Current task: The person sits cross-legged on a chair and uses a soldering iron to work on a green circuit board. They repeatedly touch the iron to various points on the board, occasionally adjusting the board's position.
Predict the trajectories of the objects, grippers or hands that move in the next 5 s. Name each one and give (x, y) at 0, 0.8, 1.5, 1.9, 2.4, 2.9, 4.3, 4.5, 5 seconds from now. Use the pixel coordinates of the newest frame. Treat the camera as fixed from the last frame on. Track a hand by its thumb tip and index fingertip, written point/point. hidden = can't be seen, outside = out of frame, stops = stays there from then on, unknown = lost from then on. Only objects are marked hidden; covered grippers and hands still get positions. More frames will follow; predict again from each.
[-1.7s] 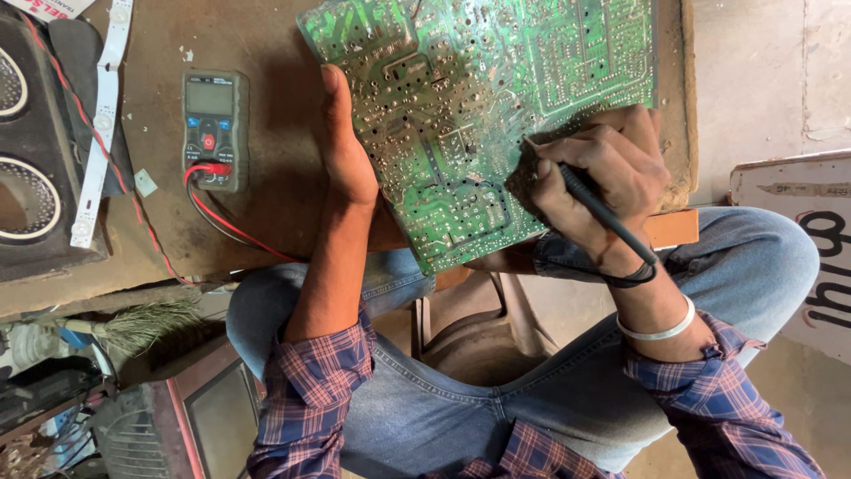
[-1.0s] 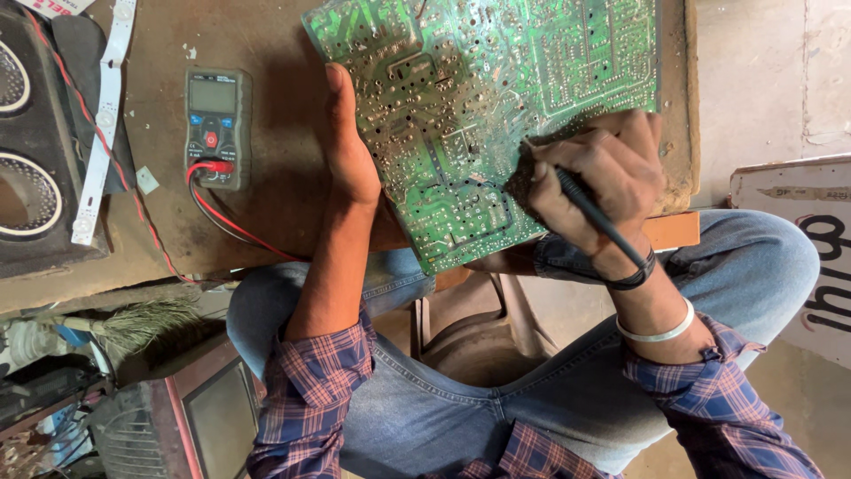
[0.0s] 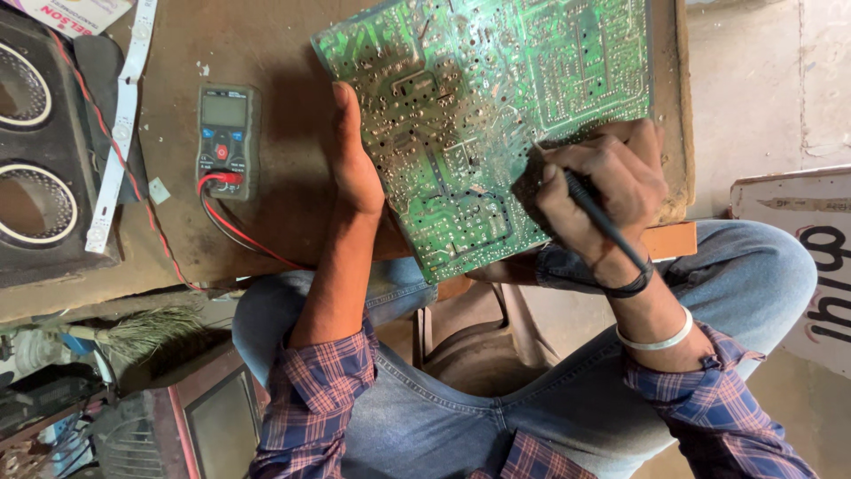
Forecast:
black pen-shaped soldering iron: (589, 206) (584, 208) (590, 205) (581, 204) (583, 202) (563, 218) (582, 212) (579, 215) (569, 225)
right hand: (540, 166)/(551, 163) (538, 172)/(546, 165) (536, 171)/(546, 164) (540, 165)/(545, 158) (535, 168)/(544, 163) (532, 170)/(538, 166) (534, 176)/(542, 169) (528, 179)/(540, 177) (530, 182)/(539, 174)

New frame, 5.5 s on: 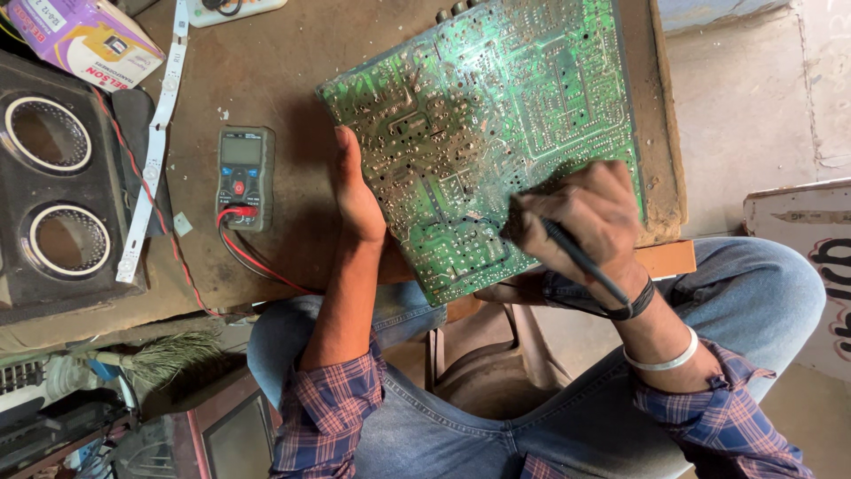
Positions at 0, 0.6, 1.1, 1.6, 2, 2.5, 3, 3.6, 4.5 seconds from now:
black pen-shaped soldering iron: (569, 247) (563, 249) (568, 252) (574, 251) (570, 247) (596, 236) (624, 226) (623, 225) (600, 224)
right hand: (521, 213)/(530, 206) (523, 210)/(530, 208) (525, 214)/(530, 211) (527, 211)/(533, 212) (527, 214)/(532, 210) (553, 196)/(564, 193) (588, 181)/(594, 180) (589, 181)/(593, 183) (560, 183)/(574, 182)

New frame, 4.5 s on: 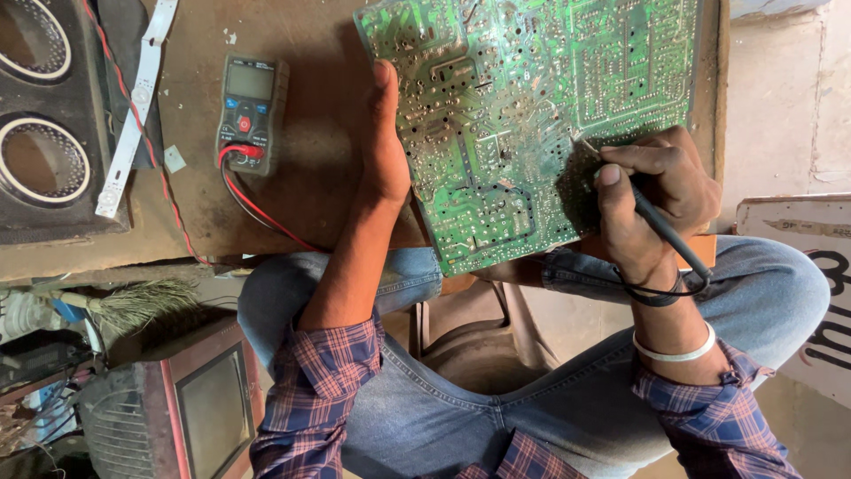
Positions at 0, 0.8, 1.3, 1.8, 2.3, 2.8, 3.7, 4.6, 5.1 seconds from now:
black pen-shaped soldering iron: (641, 206) (629, 197) (602, 186) (595, 188) (598, 190) (601, 181) (588, 178) (613, 167) (659, 149)
left hand: (379, 77)/(414, 53) (381, 76)/(411, 53) (381, 76)/(411, 52) (378, 77)/(410, 52) (379, 74)/(411, 52) (376, 72)/(412, 50) (376, 74)/(407, 47) (377, 74)/(400, 43) (377, 76)/(395, 43)
right hand: (605, 159)/(616, 159) (596, 160)/(629, 160) (574, 169)/(584, 147) (574, 176)/(572, 151) (575, 172)/(575, 153) (577, 164)/(579, 139) (564, 170)/(564, 140) (595, 149)/(602, 119) (642, 130)/(651, 106)

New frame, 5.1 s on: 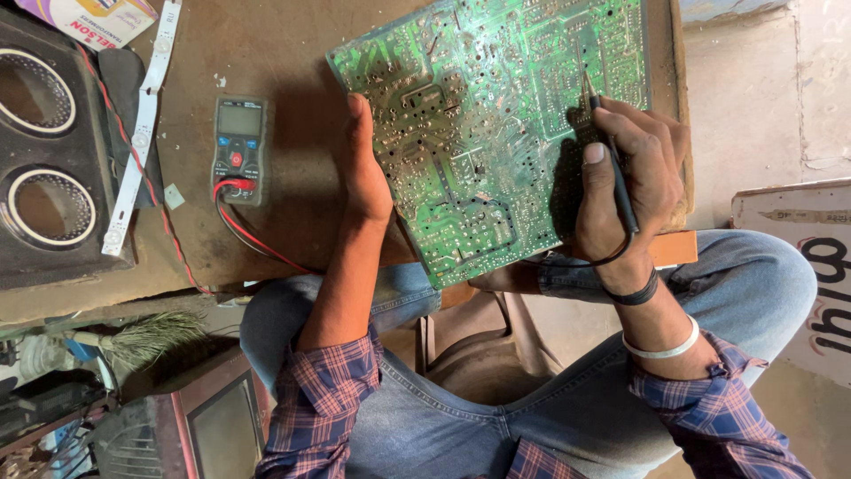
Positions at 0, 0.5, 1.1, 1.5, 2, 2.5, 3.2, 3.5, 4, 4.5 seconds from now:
black pen-shaped soldering iron: (612, 157) (599, 164) (591, 175) (560, 202) (556, 202) (568, 197) stops
right hand: (594, 141)/(600, 119) (584, 149)/(588, 129) (573, 158)/(578, 141) (541, 186)/(552, 157) (539, 186)/(544, 162) (547, 176)/(555, 156) stops

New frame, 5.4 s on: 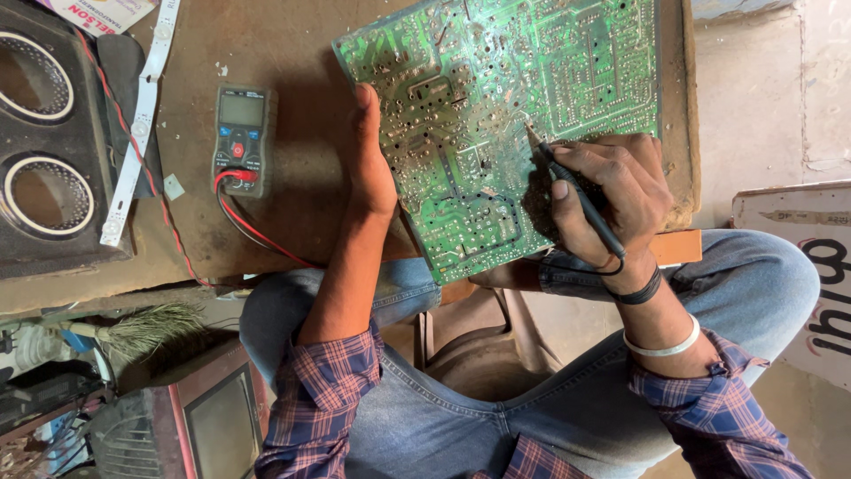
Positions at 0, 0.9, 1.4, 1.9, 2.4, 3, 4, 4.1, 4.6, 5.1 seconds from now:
black pen-shaped soldering iron: (577, 192) (579, 193) (579, 192) (579, 191) (579, 192) (578, 190) (584, 191) (582, 194) (585, 193) (597, 199)
left hand: (362, 96)/(393, 72) (360, 97)/(389, 71) (362, 99)/(387, 73) (363, 98)/(380, 68) stops
right hand: (556, 174)/(566, 152) (557, 174)/(567, 152) (559, 173)/(568, 152) (557, 173)/(566, 152) (558, 175)/(567, 151) (559, 175)/(567, 152) (564, 172)/(572, 151) (563, 174)/(572, 153) (573, 170)/(585, 149) (570, 161)/(591, 148)

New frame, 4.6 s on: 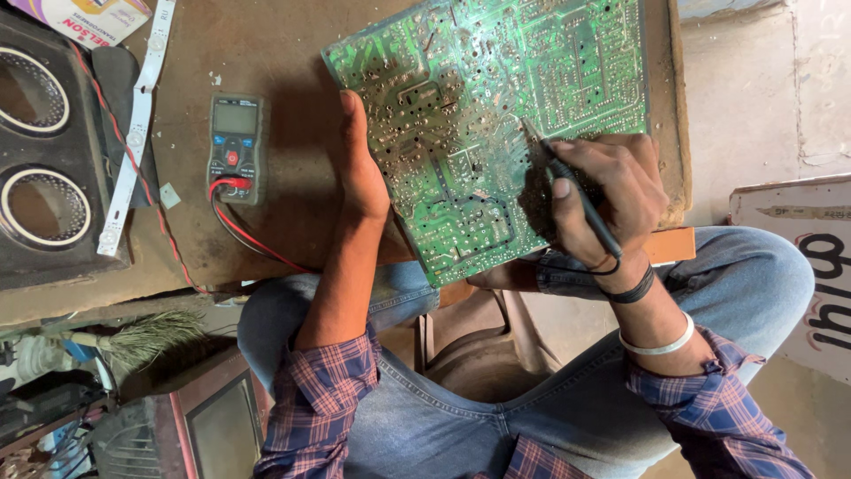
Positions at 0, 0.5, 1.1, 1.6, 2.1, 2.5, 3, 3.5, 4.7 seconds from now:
black pen-shaped soldering iron: (574, 190) (587, 196) (565, 207) (565, 207) stops
right hand: (562, 169)/(573, 147) (560, 159)/(580, 146) (533, 181)/(536, 161) (530, 177)/(535, 160) (525, 178)/(531, 158) (526, 177)/(530, 155) (525, 175)/(530, 153) (524, 174)/(529, 152) (520, 180)/(523, 154)

